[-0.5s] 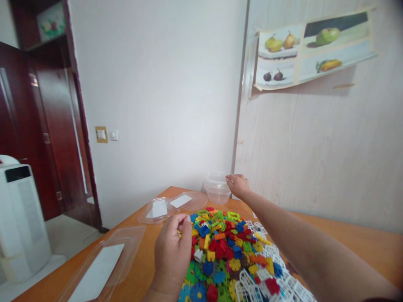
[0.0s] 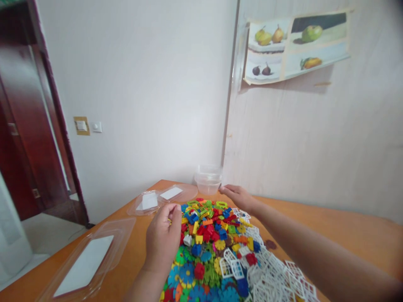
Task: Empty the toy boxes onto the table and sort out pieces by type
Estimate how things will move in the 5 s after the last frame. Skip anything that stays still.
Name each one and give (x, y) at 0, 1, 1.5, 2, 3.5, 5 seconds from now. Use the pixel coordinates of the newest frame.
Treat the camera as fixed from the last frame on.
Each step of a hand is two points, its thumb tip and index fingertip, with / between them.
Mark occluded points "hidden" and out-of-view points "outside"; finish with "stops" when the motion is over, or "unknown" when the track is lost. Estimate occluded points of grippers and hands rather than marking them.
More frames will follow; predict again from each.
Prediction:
pile of colorful plastic toy pieces: (215, 250) (235, 277) (235, 273) (251, 279) (248, 299) (243, 290)
left hand: (179, 208)/(180, 209) (202, 223)/(200, 214) (213, 239)/(211, 221) (200, 220)/(201, 215) (194, 213)/(194, 213) (189, 211)/(192, 215)
right hand: (222, 188)/(218, 194) (234, 237)/(227, 213) (227, 237)/(221, 211) (255, 223)/(251, 205) (234, 246)/(227, 215) (221, 250)/(214, 233)

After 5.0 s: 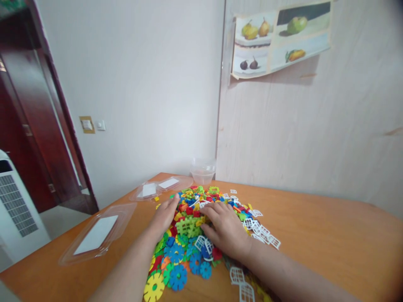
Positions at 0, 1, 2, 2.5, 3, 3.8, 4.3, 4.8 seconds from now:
pile of colorful plastic toy pieces: (198, 235) (200, 235) (204, 238) (205, 239) (206, 239) (211, 237) (214, 238) (215, 233)
left hand: (179, 196)/(184, 201) (169, 191)/(176, 198) (176, 196)/(178, 202) (175, 195)/(178, 202) (171, 193)/(177, 201) (152, 197)/(164, 198) (151, 199)/(164, 198) (157, 196)/(169, 197)
right hand: (204, 226)/(199, 213) (203, 246)/(199, 217) unknown

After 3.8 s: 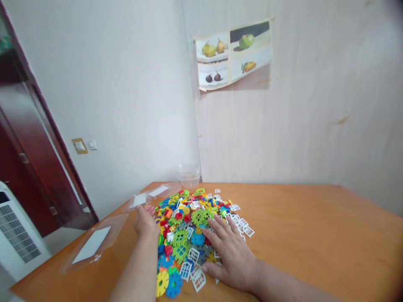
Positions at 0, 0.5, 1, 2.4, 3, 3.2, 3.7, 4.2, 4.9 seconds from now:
pile of colorful plastic toy pieces: (192, 235) (195, 235) (197, 231) (198, 238) (198, 237) (201, 234) (203, 225) (200, 226) (200, 228)
left hand: (140, 207)/(152, 207) (140, 209)/(153, 206) (146, 205)/(157, 205) (195, 203)/(195, 202) (188, 195)/(192, 198) (173, 192)/(178, 196) (172, 198)/(176, 206) (181, 200)/(183, 207) (180, 201)/(182, 209)
right hand: (207, 271)/(202, 232) (206, 267)/(202, 236) (164, 293)/(163, 269) (214, 207)/(213, 203) (218, 213)/(209, 208) (218, 205)/(213, 205) (204, 187)/(206, 192) (194, 195)/(195, 196) (194, 208)/(191, 209)

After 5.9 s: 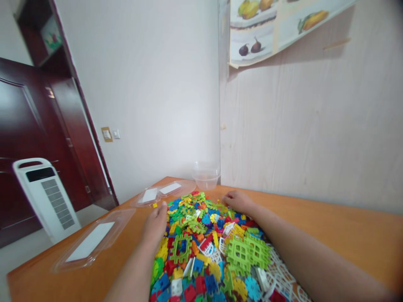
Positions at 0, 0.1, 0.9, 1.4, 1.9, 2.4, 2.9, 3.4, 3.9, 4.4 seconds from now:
pile of colorful plastic toy pieces: (209, 250) (209, 250) (221, 261) (216, 255) (214, 248) (212, 248) (212, 246) (212, 250) (214, 250) (215, 253)
left hand: (169, 203)/(173, 208) (173, 203)/(177, 208) (200, 206)/(204, 205) (149, 199)/(157, 201) (163, 206)/(162, 202) (166, 207)/(167, 206) (168, 199)/(174, 206) (175, 201)/(181, 205) (171, 197)/(178, 203) (183, 206)/(186, 208)
right hand: (220, 198)/(225, 205) (215, 201)/(221, 208) (219, 215)/(219, 220) (216, 194)/(215, 198) (194, 194)/(197, 195) (187, 201)/(195, 201) (184, 188)/(191, 194) (181, 213)/(182, 211) (195, 194)/(200, 198) (191, 213)/(194, 210)

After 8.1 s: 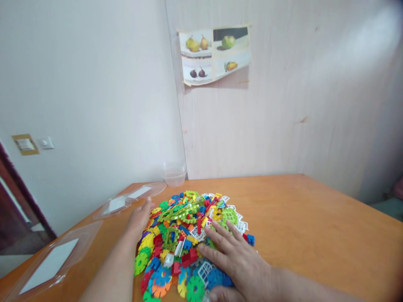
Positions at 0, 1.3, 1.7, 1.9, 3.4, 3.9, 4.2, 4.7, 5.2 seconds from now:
pile of colorful plastic toy pieces: (189, 241) (196, 241) (199, 241) (202, 234) stops
green lattice toy piece: hidden hidden hidden hidden (238, 188) (231, 179) stops
left hand: (151, 199)/(157, 206) (182, 195)/(182, 204) (182, 195)/(182, 206) (185, 195)/(185, 206) (191, 197)/(192, 207) stops
right hand: outside/(201, 249) (218, 213)/(215, 204) (231, 196)/(228, 199) (236, 198)/(234, 200) (235, 189)/(238, 192) (232, 187)/(231, 185) (232, 189)/(229, 183) (229, 189)/(230, 191) (233, 209)/(234, 207)

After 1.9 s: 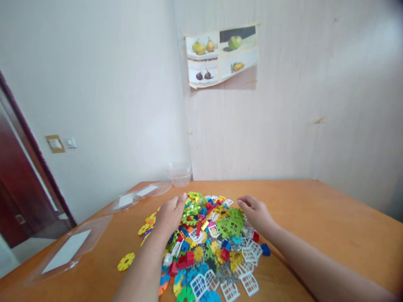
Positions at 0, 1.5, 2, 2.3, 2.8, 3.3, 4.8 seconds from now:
green lattice toy piece: hidden (237, 193) (231, 183) stops
green lattice toy piece: hidden (233, 217) (233, 217) (233, 217) (233, 217) (234, 217) (233, 186)
left hand: (187, 196)/(187, 206) (192, 199)/(193, 208) (193, 201)/(192, 210) stops
right hand: (239, 201)/(237, 204) (238, 193)/(241, 196) (236, 189)/(236, 188) (237, 192)/(233, 186) (233, 192)/(234, 194) (236, 213)/(236, 211) (234, 197)/(235, 199)

